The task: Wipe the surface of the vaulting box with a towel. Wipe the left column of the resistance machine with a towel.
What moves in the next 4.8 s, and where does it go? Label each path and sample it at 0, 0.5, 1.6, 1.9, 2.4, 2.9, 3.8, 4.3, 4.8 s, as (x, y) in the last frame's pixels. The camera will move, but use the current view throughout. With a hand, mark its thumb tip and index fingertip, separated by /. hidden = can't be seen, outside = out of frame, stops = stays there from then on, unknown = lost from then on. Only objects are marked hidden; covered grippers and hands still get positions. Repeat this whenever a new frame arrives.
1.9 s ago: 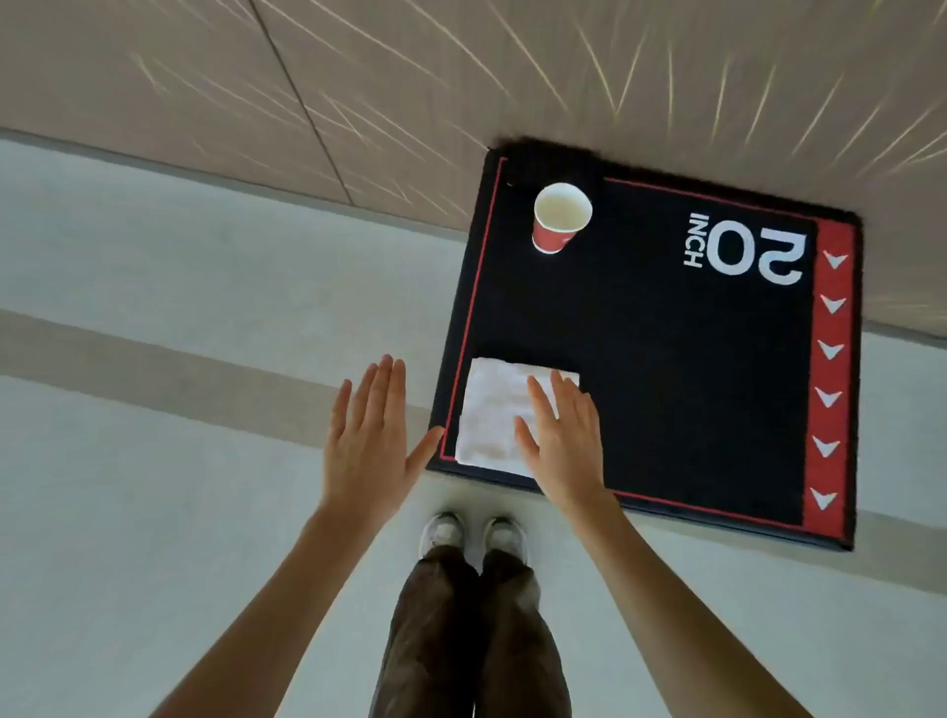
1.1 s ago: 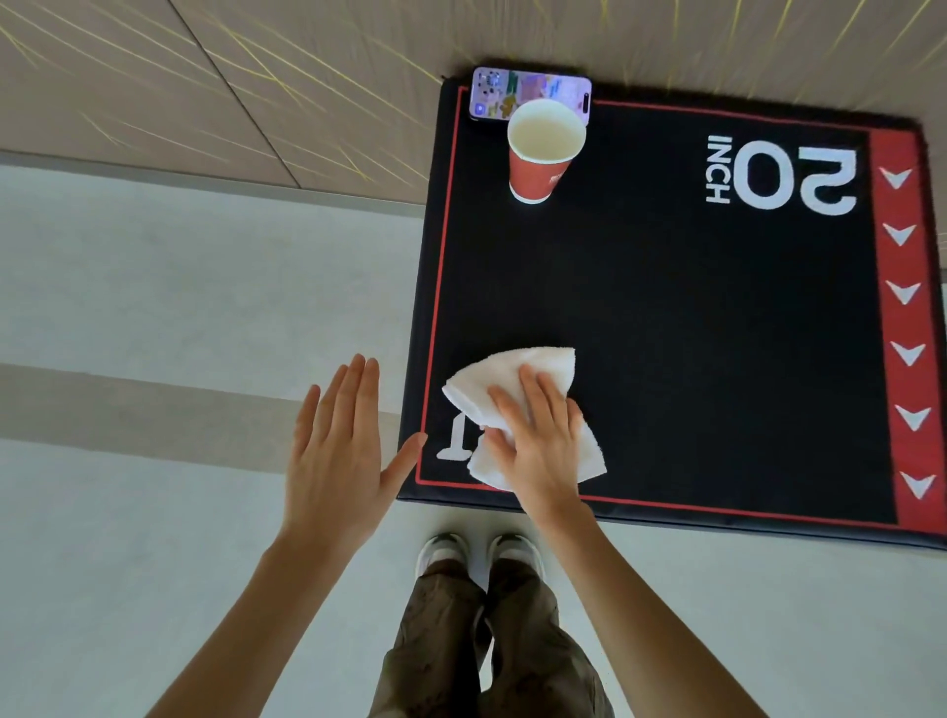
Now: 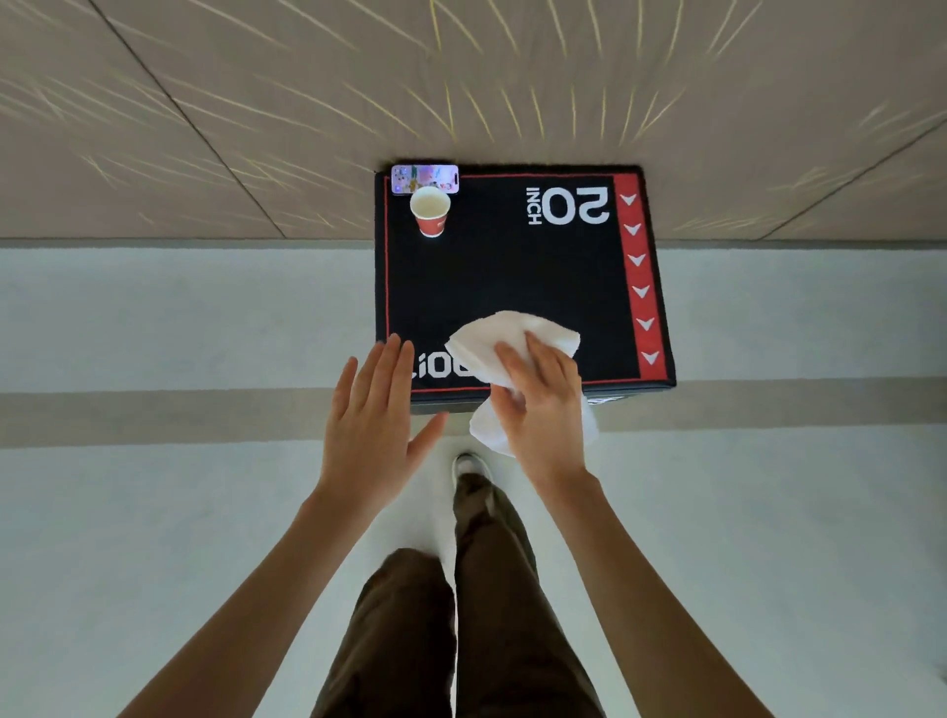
white towel: (521, 370) (657, 658) outside outside outside outside outside hidden hidden
left hand: (445, 397)/(400, 344) (547, 640)/(528, 524) outside outside outside outside outside unknown
right hand: (500, 379)/(499, 347) (623, 656)/(642, 613) outside outside outside outside outside unknown

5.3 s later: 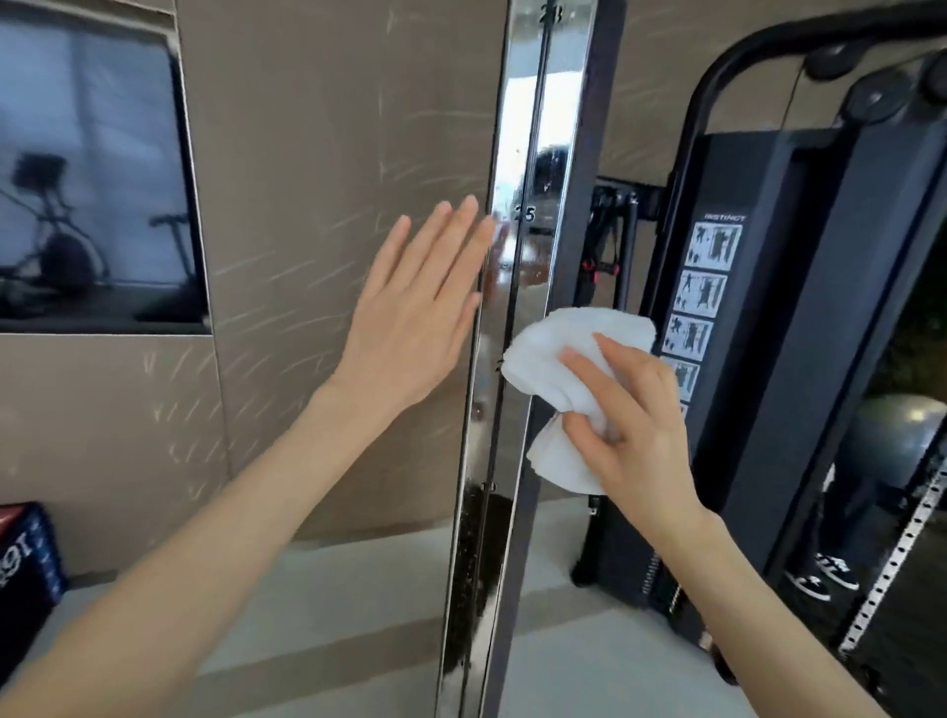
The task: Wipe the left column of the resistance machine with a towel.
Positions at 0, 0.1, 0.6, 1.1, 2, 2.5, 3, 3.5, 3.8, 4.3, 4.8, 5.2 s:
white towel: (574, 382) (590, 355) (624, 138) outside outside outside outside outside outside outside outside outside
black machine cable: (512, 296) (519, 263) (430, 117) (388, 52) outside outside outside outside outside outside outside outside
left hand: (464, 278)/(474, 210) (495, 239)/(511, 170) (443, 101)/(414, 65) (397, 49)/(385, 9) (401, 11)/outside (401, 16)/outside (396, 9)/outside (397, 12)/outside (396, 11)/outside (400, 10)/outside (404, 4)/outside (406, 14)/outside
right hand: (573, 395)/(572, 351) (586, 370)/(583, 325) (611, 143)/(613, 93) outside outside outside outside outside outside outside outside outside

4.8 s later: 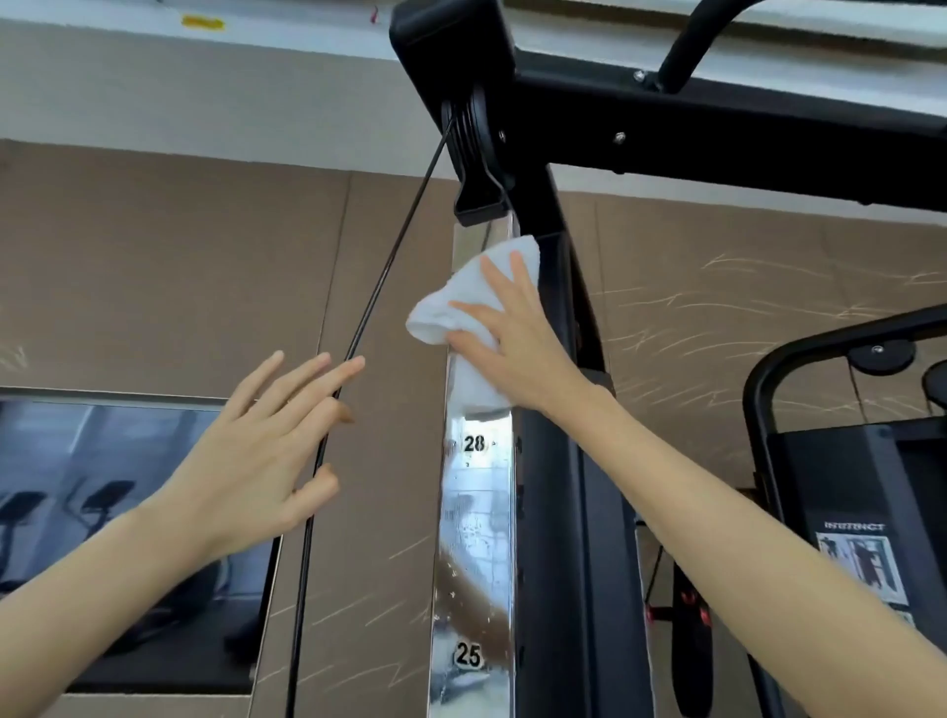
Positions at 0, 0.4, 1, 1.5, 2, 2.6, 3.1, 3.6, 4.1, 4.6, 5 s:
white towel: (479, 314) (482, 335) (483, 418) (479, 411) (475, 363) (472, 356) (471, 329) (471, 344) (481, 303) (476, 371) (470, 429)
black machine cable: (321, 447) (323, 449) (311, 474) (320, 490) (309, 483) (313, 499) (324, 497) (326, 501) (321, 494) (320, 549) (320, 594)
left hand: (327, 466)/(337, 436) (329, 472)/(330, 437) (322, 469)/(357, 435) (328, 512)/(324, 483) (305, 510)/(314, 476) (308, 509)/(328, 488) (320, 509)/(341, 492) (326, 506)/(353, 486) (324, 506)/(349, 483) (331, 594)/(325, 551) (331, 658)/(327, 598)
right hand: (449, 323)/(451, 292) (443, 349)/(435, 321) (450, 437)/(438, 410) (446, 429)/(445, 402) (435, 385)/(457, 377) (434, 371)/(454, 361) (454, 332)/(457, 307) (446, 353)/(454, 322) (470, 297)/(470, 268) (443, 388)/(446, 367) (453, 450)/(449, 420)

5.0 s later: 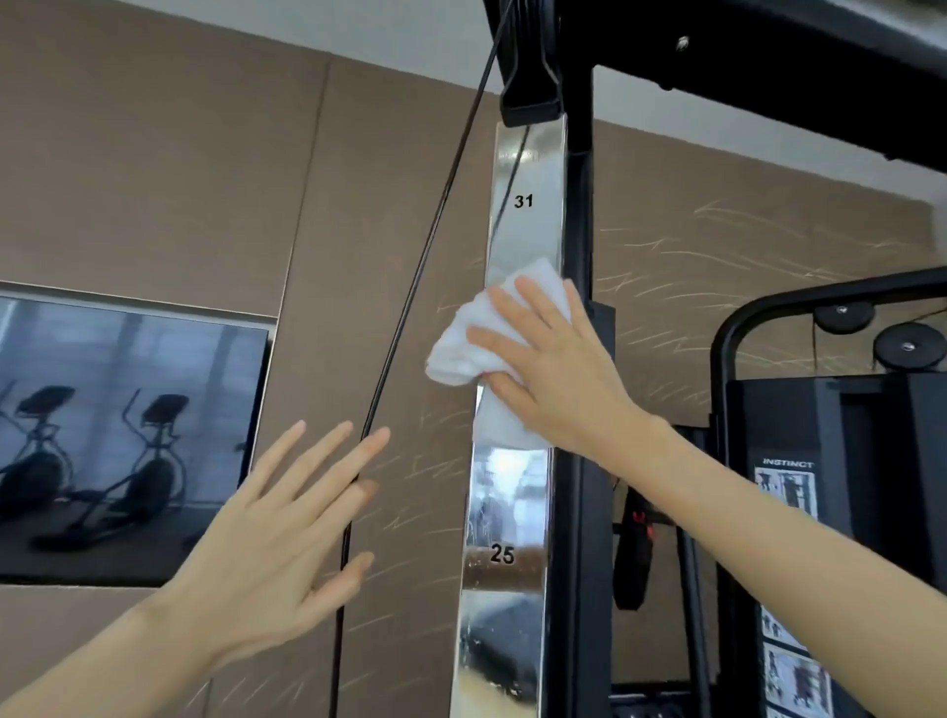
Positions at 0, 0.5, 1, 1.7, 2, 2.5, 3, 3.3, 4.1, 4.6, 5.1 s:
white towel: (506, 346) (509, 368) (506, 379) (497, 441) (497, 433) (521, 399) (512, 415) (513, 376) (518, 391) (515, 353) (506, 421)
black machine cable: (352, 496) (334, 536) (343, 548) (340, 558) (344, 553) (336, 551) (345, 527) (365, 498) (342, 545) (316, 542) (326, 562)
left hand: (369, 552)/(357, 500) (337, 559)/(349, 507) (339, 553)/(343, 527) (342, 567)/(339, 547) (335, 564)/(353, 532) (336, 565)/(361, 508) (349, 546)/(336, 523) (366, 520)/(363, 473) (358, 581)/(342, 513) (315, 578)/(328, 500) (323, 590)/(338, 527)
right hand: (490, 366)/(481, 337) (480, 383)/(486, 351) (467, 400)/(489, 381) (463, 466)/(462, 420) (486, 450)/(471, 412) (515, 414)/(500, 379) (509, 427)/(489, 398) (510, 399)/(492, 361) (513, 410)/(489, 375) (507, 374)/(491, 342) (493, 444)/(475, 407)

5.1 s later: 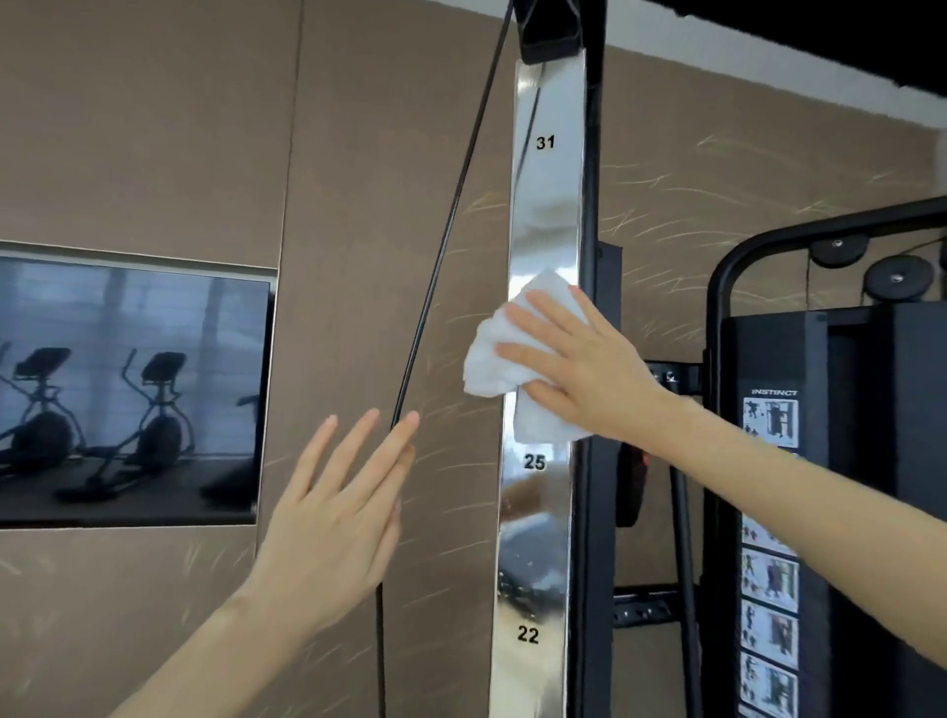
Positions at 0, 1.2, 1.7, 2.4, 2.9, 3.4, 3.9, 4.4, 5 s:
white towel: (533, 352) (519, 305) (521, 395) (534, 510) (531, 479) (544, 477) (541, 513) (540, 552) (535, 567)
black machine cable: (388, 474) (403, 507) (394, 520) (385, 527) (405, 525) (401, 524) (416, 510) (414, 565) (362, 621)
left hand: (390, 494)/(392, 447) (384, 560)/(402, 529) (379, 564)/(397, 535) (377, 559)/(384, 534) (407, 562)/(409, 510) (421, 568)/(403, 509) (438, 553)/(420, 493) (431, 643)/(429, 568) (371, 702)/(367, 613)
right hand: (523, 372)/(504, 341) (481, 320)/(498, 309) (491, 406)/(498, 386) (514, 535)/(497, 488) (509, 500)/(498, 455) (540, 491)/(525, 443) (532, 538)/(525, 483) (533, 575)/(518, 522) (517, 604)/(492, 553)

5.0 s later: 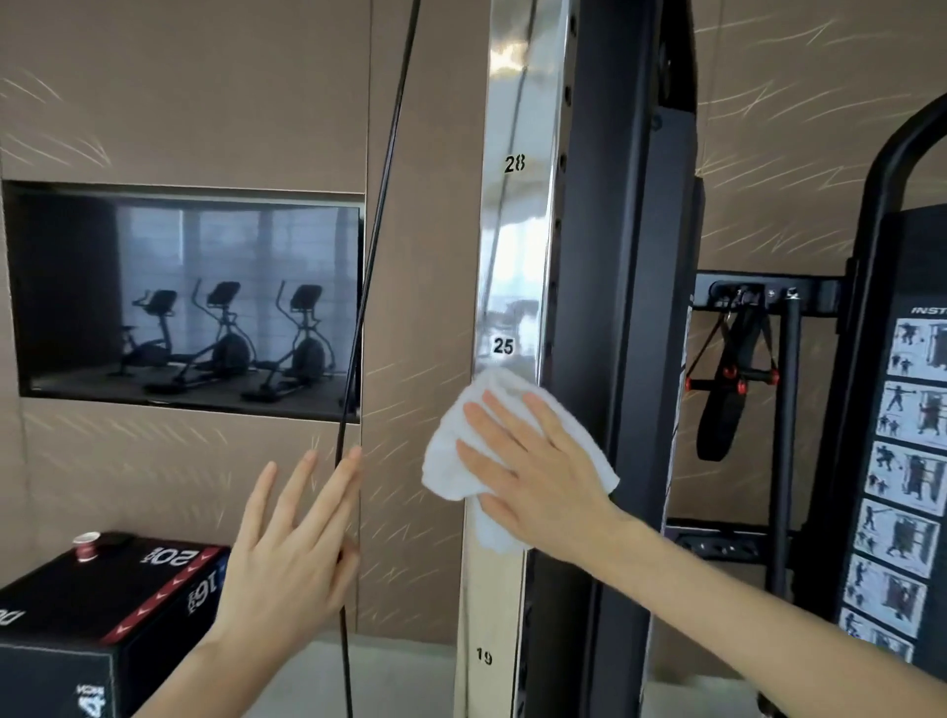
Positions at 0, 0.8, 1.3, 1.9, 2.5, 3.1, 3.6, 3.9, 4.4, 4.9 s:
white towel: (509, 453) (497, 403) (505, 370) (496, 357) (493, 458) (500, 572) (489, 572) (502, 503) (501, 513) (493, 602)
black machine cable: (339, 474) (355, 480) (363, 469) (373, 473) (353, 498) (372, 553) (347, 603) (337, 616) (339, 616) (338, 624)
left hand: (340, 535)/(345, 469) (359, 533)/(361, 476) (353, 518)/(365, 476) (348, 522)/(369, 486) (332, 533)/(351, 498) (359, 586)/(366, 541) (336, 657)/(351, 580) (329, 659)/(347, 579) (325, 658)/(337, 603) (328, 673)/(338, 623)
right hand: (484, 483)/(467, 436) (464, 430)/(468, 397) (449, 384)/(491, 371) (458, 374)/(488, 356) (463, 489)/(465, 446) (494, 587)/(460, 544) (481, 601)/(455, 552) (489, 525)/(468, 480) (490, 541)/(463, 496) (482, 640)/(471, 572)

